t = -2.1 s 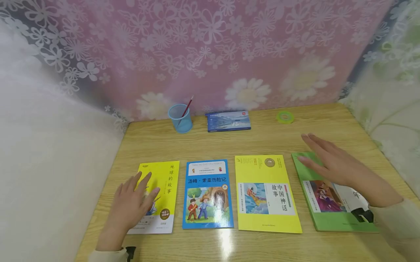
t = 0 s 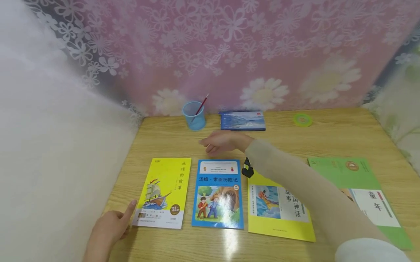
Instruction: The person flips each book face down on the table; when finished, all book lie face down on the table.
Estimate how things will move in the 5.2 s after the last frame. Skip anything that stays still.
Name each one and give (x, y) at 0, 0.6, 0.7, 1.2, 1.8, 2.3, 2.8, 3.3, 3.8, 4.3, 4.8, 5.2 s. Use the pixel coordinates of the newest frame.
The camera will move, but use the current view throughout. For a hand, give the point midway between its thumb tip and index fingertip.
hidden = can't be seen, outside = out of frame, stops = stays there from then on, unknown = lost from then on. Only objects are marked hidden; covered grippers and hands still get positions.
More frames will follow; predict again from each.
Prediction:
yellow book with sailing ship cover and white band: (164, 191) (164, 191) (164, 191) (164, 191) (163, 191) (159, 186) (149, 174) (160, 185) (171, 192) (175, 195) stops
left hand: (137, 215) (146, 215) (147, 217) (148, 219) (146, 217) (137, 210) (125, 203) (128, 211) (141, 218) (149, 222) (154, 230) (158, 229)
right hand: (206, 143) (192, 151) (190, 155) (192, 159) (189, 160) (188, 155) (186, 145) (192, 152) (197, 162) (202, 167) (202, 176) (201, 176)

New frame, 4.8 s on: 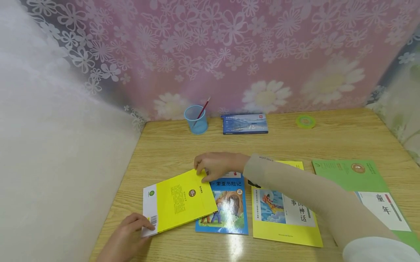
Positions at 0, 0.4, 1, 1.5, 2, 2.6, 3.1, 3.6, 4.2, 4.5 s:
yellow book with sailing ship cover and white band: (178, 202) (179, 202) (178, 201) (179, 201) (176, 200) (171, 198) (170, 198) (168, 198) stops
left hand: (157, 235) (161, 235) (157, 191) (162, 195) (161, 201) (160, 208) (162, 211) (164, 212) stops
right hand: (205, 180) (204, 180) (205, 210) (213, 215) (213, 201) (206, 187) (199, 184) (194, 181) (190, 178) (189, 177)

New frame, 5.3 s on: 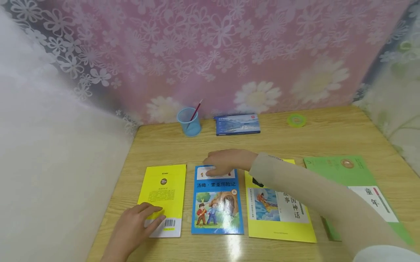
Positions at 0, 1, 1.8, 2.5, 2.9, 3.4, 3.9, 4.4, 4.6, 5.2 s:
blue book with cartoon children cover: (217, 199) (217, 199) (215, 197) (212, 193) (206, 187) (196, 176) (211, 178) (214, 183) (216, 186) (216, 193)
left hand: (169, 214) (206, 224) (199, 216) (194, 209) (185, 203) (175, 196) (187, 203) (202, 216) (207, 220) (214, 230)
right hand: (209, 170) (238, 166) (236, 168) (236, 167) (235, 163) (233, 154) (232, 149) (228, 154) (227, 156) (227, 160)

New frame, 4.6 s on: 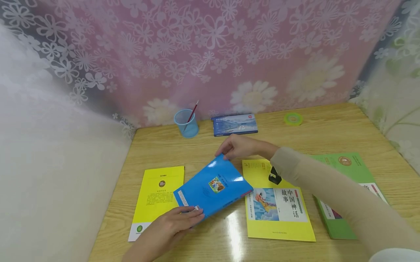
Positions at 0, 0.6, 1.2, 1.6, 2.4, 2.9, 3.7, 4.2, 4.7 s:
blue book with cartoon children cover: (213, 188) (213, 196) (213, 199) (213, 201) (212, 200) (212, 200) (210, 201) (211, 200) (212, 197)
left hand: (203, 223) (211, 233) (210, 234) (197, 207) (196, 191) (195, 195) (200, 206) (207, 211) (212, 211)
right hand: (224, 158) (224, 162) (223, 166) (227, 178) (249, 197) (247, 191) (238, 184) (233, 182) (228, 178)

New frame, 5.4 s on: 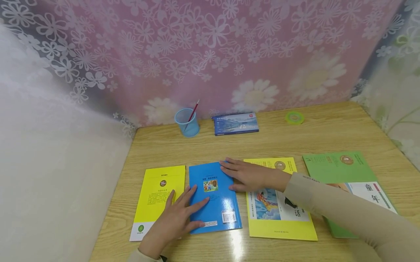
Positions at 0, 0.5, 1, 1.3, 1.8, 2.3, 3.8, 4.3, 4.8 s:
yellow Chinese mythology book: (277, 197) (277, 197) (277, 197) (277, 197) (277, 197) (277, 197) (270, 184) (264, 168) (267, 163)
left hand: (212, 210) (211, 210) (222, 213) (238, 218) (257, 223) (260, 223) (248, 200) (238, 187) (239, 187)
right hand: (229, 177) (230, 177) (261, 164) (280, 160) (287, 166) (290, 165) (297, 162) (299, 150) (298, 140)

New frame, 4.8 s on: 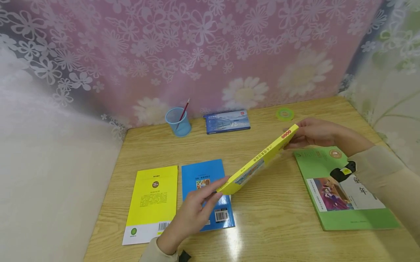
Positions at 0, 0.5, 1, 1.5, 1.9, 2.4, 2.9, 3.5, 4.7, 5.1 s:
yellow Chinese mythology book: (258, 161) (270, 172) (266, 174) (260, 181) (258, 184) (258, 189) stops
left hand: (230, 186) (237, 194) (237, 197) (241, 205) (246, 212) (247, 221) (244, 217) (232, 191) (232, 194) (234, 201)
right hand: (288, 137) (286, 139) (282, 141) (277, 150) (274, 151) (272, 152) (271, 155) (278, 178) (288, 183) (286, 176)

